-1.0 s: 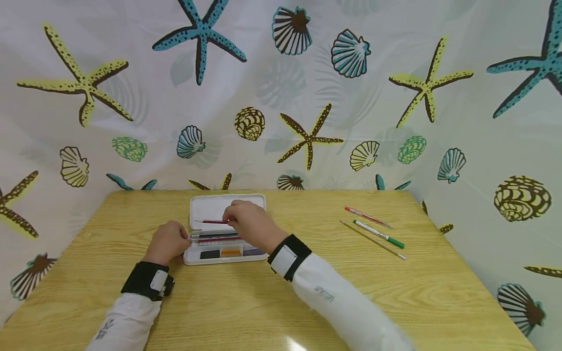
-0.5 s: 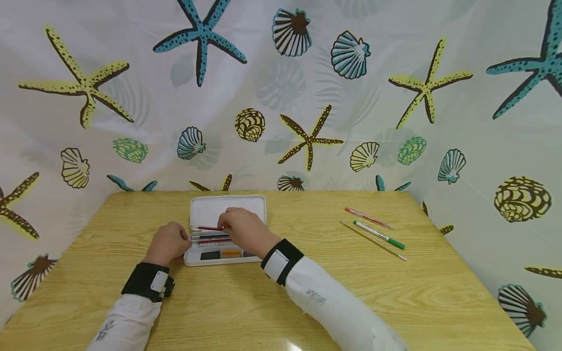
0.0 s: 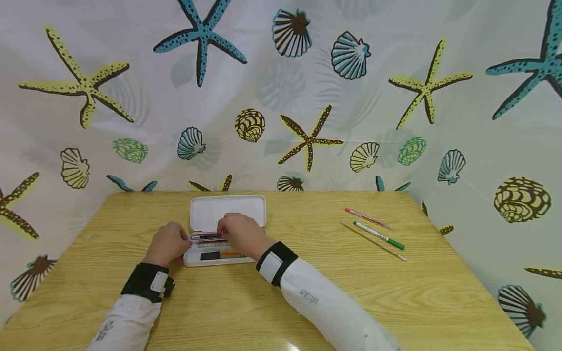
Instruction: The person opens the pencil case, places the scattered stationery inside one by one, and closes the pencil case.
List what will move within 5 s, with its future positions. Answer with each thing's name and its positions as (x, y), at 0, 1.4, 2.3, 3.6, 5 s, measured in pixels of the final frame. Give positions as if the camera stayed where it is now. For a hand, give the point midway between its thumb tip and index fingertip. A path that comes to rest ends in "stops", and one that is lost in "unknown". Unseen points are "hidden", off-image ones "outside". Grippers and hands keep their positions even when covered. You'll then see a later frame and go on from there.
right hand: (226, 231) (227, 236) (250, 223) (319, 209) (346, 204)

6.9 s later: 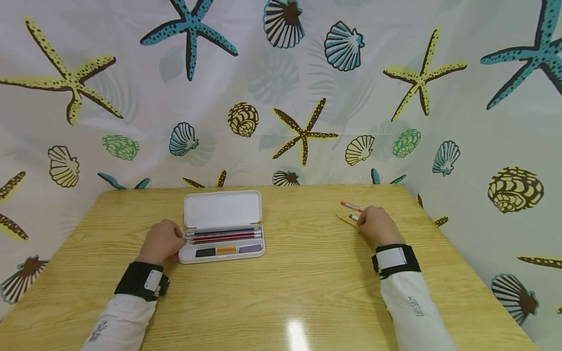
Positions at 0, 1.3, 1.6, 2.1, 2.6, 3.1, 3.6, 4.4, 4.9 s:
yellow pencil: (356, 227) (357, 233) (353, 227) (347, 217) (311, 203) (237, 218) (219, 224) (217, 233) (218, 236)
right hand: (355, 225) (354, 229) (352, 224) (343, 214) (308, 202) (243, 216) (221, 222) (220, 228) (223, 228)

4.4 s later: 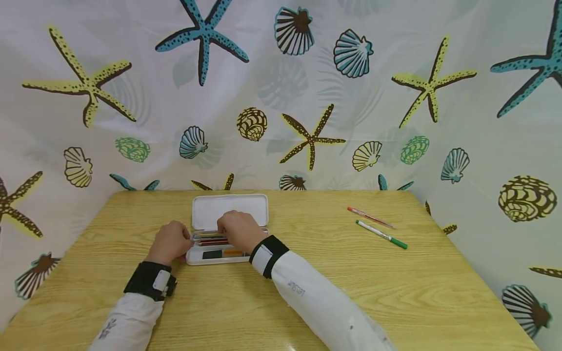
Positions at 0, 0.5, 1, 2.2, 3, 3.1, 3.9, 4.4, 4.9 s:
right hand: (227, 230) (230, 230) (231, 228) (276, 203) (349, 210) (356, 213) (373, 226) stops

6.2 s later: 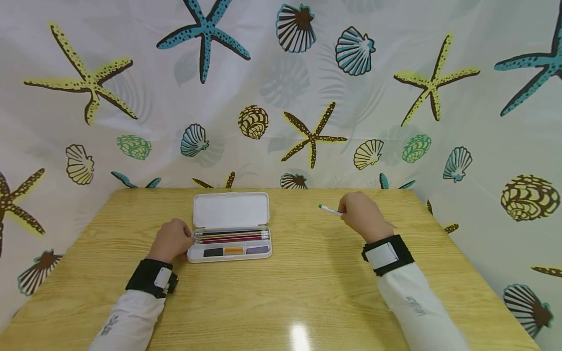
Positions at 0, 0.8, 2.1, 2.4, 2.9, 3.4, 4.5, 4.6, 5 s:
green and white marker: (342, 215) (286, 207) (228, 230) (228, 230) (227, 232) (229, 232) stops
right hand: (340, 214) (286, 206) (234, 224) (233, 224) (232, 225) (233, 223) (323, 188) (331, 188) (353, 193)

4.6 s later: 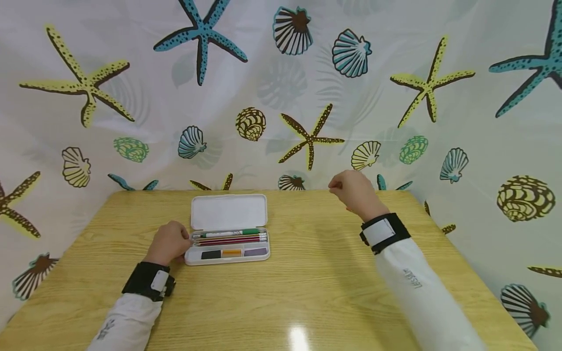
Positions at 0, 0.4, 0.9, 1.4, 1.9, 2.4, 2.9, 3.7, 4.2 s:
red-orange pen: (369, 217) (369, 217) (369, 217) (366, 215) (365, 216) (362, 214) (338, 200) (288, 208) (250, 221)
right hand: (329, 189) (350, 194) (361, 204) (363, 212) (364, 217) (361, 213) (338, 201) (291, 209) (256, 221)

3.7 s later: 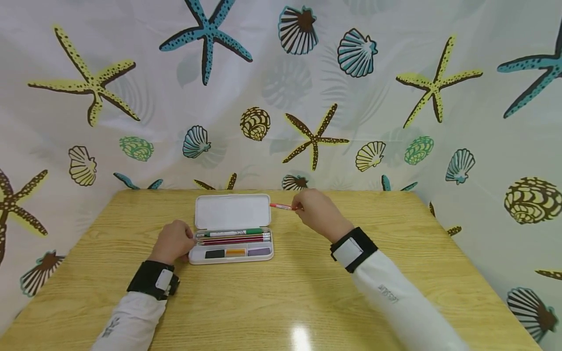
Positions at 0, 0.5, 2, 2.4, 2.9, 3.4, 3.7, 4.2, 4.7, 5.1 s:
red-orange pen: (292, 208) (254, 221) (225, 241) (227, 240) (231, 239) stops
right hand: (295, 209) (260, 221) (238, 235) (239, 234) (253, 220) (272, 209) (274, 206) (274, 203) stops

